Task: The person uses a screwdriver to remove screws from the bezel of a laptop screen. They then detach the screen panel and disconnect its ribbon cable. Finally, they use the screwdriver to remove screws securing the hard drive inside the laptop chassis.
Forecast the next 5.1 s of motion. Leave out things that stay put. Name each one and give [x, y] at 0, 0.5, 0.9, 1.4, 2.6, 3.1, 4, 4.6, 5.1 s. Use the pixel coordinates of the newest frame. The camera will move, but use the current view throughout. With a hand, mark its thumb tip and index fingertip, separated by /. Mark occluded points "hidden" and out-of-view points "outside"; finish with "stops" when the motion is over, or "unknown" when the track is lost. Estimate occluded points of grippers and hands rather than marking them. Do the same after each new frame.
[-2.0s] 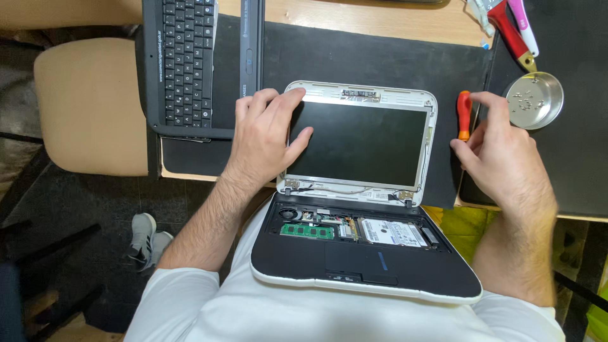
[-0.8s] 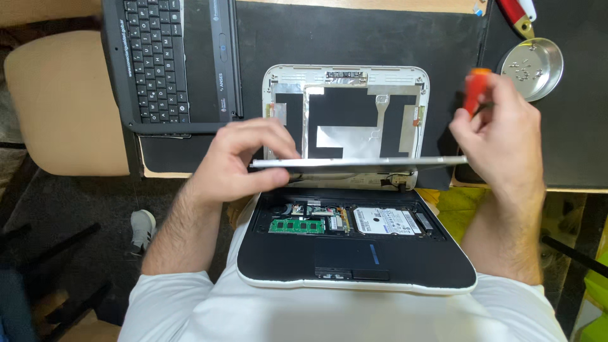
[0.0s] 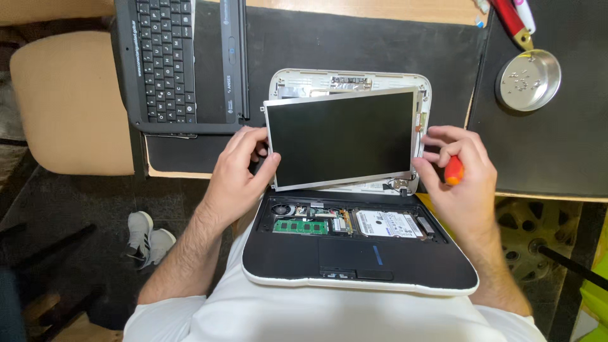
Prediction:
LCD screen panel: [342, 139] [343, 147] [352, 151] [362, 102] [360, 198] [359, 199] [358, 207] [354, 202] [354, 202]
red and orange screwdriver: [453, 170] [473, 163] [476, 175] [496, 136] [492, 229] [499, 217] [443, 146] [435, 144] [436, 146]
opened white and black laptop: [351, 199] [351, 199] [356, 204] [357, 169] [368, 126] stops
left hand: [273, 154]/[275, 140] [274, 161]/[278, 142] [277, 162]/[285, 145] [279, 123]/[282, 102] [271, 189]/[281, 196] [265, 181]/[287, 187] [372, 158]/[371, 159] stops
right hand: [419, 156]/[441, 170] [434, 147]/[457, 163] [448, 154]/[459, 175] [470, 111]/[483, 129] [442, 210]/[468, 230] [447, 211]/[488, 221] [411, 157]/[457, 128] [404, 157]/[445, 128] [404, 158]/[447, 131]

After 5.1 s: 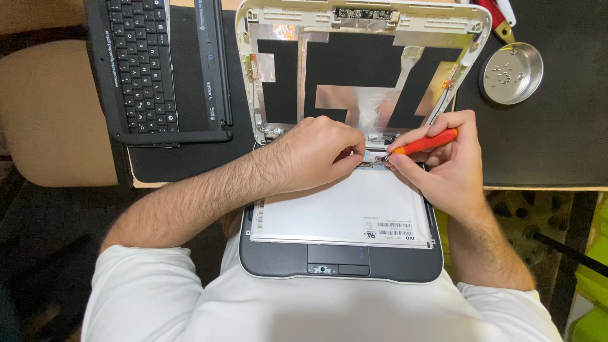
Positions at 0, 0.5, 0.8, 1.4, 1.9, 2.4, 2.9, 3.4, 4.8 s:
LCD screen panel: [340, 209] [340, 209] [340, 209] [340, 209] [340, 209] [340, 209] [340, 209] [337, 205] [374, 141]
red and orange screwdriver: [423, 144] [425, 144] [424, 145] [416, 150] [411, 151] [424, 149] [466, 121] [453, 119] [453, 119]
left hand: [357, 157]/[355, 159] [358, 157]/[355, 160] [357, 156]/[355, 159] [357, 157]/[355, 159] [356, 156]/[354, 159] [358, 151]/[356, 154] [287, 156]/[299, 147] [238, 174]/[264, 164] [254, 151]/[260, 143]
right hand: [392, 157]/[434, 128] [392, 157]/[434, 127] [391, 159]/[434, 130] [391, 160]/[427, 135] [387, 162]/[421, 137] [395, 158]/[439, 129] [447, 141]/[484, 90] [431, 178]/[420, 176] [486, 147]/[480, 138]

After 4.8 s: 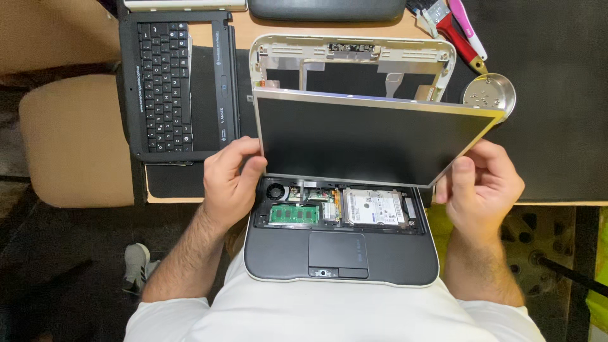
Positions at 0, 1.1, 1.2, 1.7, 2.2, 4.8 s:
LCD screen panel: [361, 139] [380, 158] [388, 152] [422, 152] outside outside
left hand: [261, 158]/[265, 154] [289, 155]/[286, 160] [297, 154]/[295, 155] [323, 167]/[336, 128] [280, 144]/[284, 142] [269, 151]/[276, 155]
right hand: [465, 155]/[460, 148] [520, 142]/[468, 144] [441, 187]/[442, 147] [495, 175]/[493, 145] [596, 120]/outside outside

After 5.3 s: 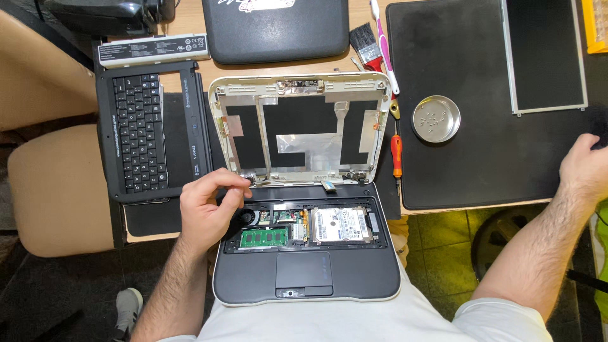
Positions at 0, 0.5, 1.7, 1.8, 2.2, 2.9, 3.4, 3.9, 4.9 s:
opened white and black laptop: [304, 192] [304, 192] [301, 194] [302, 192] [292, 148] [292, 147] [293, 143] [294, 143] [297, 141]
black computer mouse: [595, 137] [582, 148] hidden hidden hidden hidden hidden hidden hidden
left hand: [240, 183]/[247, 186] [233, 177]/[237, 172] [242, 181]/[225, 140] [240, 179]/[222, 139] [240, 153]/[201, 113] [260, 154]/[212, 119] [279, 165]/[229, 130] [289, 167]/[232, 119] [293, 171]/[237, 120]

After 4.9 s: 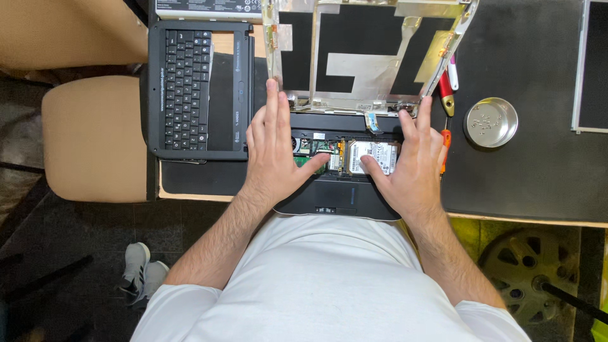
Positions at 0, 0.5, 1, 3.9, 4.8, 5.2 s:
red and orange screwdriver: [446, 147] [446, 147] [446, 147] [446, 147] [433, 147] [436, 145]
left hand: [332, 154]/[285, 94] [314, 150]/[290, 106] [310, 153]/[292, 115] [304, 179]/[295, 153] [322, 176]/[308, 146] [340, 170]/[329, 139]

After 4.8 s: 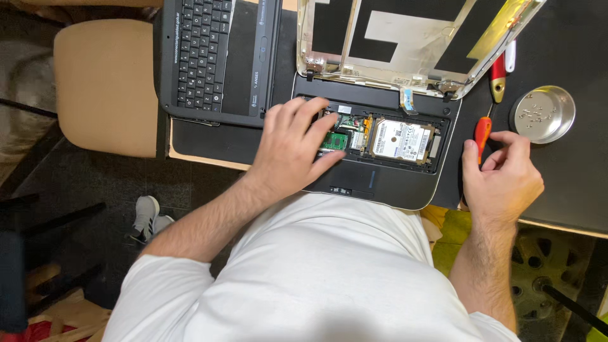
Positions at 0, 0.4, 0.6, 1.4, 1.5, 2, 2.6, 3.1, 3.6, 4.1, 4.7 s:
red and orange screwdriver: [482, 136] [483, 135] [483, 134] [482, 134] [482, 134] [481, 135] [440, 144] [403, 145] [403, 147] [407, 134] [408, 133]
left hand: [344, 153]/[333, 119] [363, 149]/[357, 113] [369, 148]/[363, 118] [373, 152]/[368, 119] [374, 153]/[368, 120] [372, 149]/[366, 121] [359, 154]/[357, 126] [359, 153]/[357, 126] [359, 154]/[358, 128] [370, 164]/[359, 127] [370, 166]/[359, 129]
right hand: [473, 144]/[495, 139] [473, 141]/[495, 138] [472, 139]/[494, 140] [473, 139]/[490, 148] [473, 139]/[490, 148] [472, 139]/[489, 149] [412, 144]/[439, 143] [383, 141]/[393, 138] [383, 141]/[389, 142] [391, 133]/[392, 131] [393, 131]/[392, 132]

